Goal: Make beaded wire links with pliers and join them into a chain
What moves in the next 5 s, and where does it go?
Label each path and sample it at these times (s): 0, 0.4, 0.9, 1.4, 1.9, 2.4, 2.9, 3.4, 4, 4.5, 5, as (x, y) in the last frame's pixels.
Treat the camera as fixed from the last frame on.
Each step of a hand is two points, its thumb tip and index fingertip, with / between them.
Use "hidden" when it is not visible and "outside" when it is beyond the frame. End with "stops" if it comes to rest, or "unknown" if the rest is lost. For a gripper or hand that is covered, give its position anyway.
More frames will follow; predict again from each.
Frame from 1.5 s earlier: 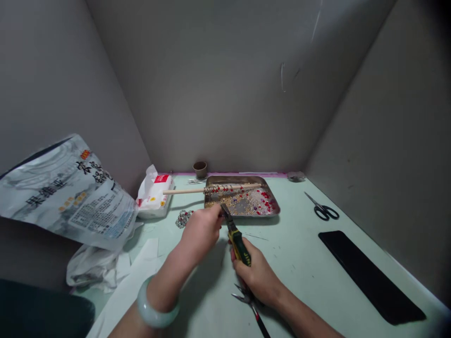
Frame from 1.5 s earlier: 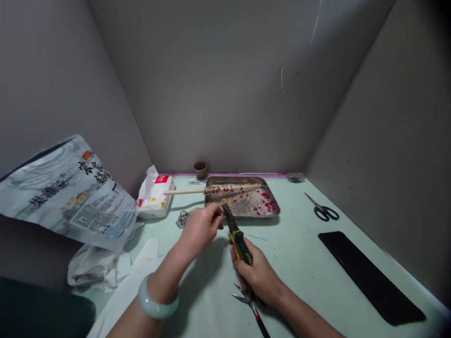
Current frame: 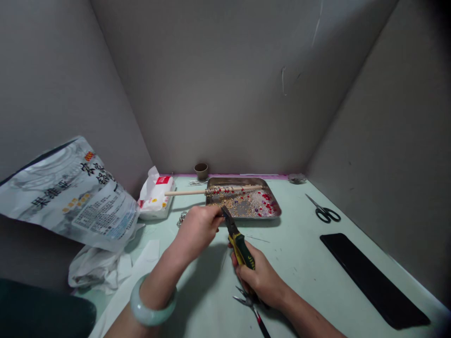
small beaded wire link: (223, 216) (225, 219) (224, 220) (225, 221) (226, 221) (227, 222) (227, 219) (228, 217) (227, 224) (223, 225) (224, 226)
left hand: (224, 219)/(224, 224) (224, 218)/(222, 220) (223, 218)/(221, 220) (223, 217)/(222, 220) (226, 218)/(223, 221) (227, 219)/(225, 222) (226, 219)/(227, 220) (227, 220)/(230, 223) (247, 240)/(236, 225) (251, 244)/(245, 242) (251, 251)/(246, 241)

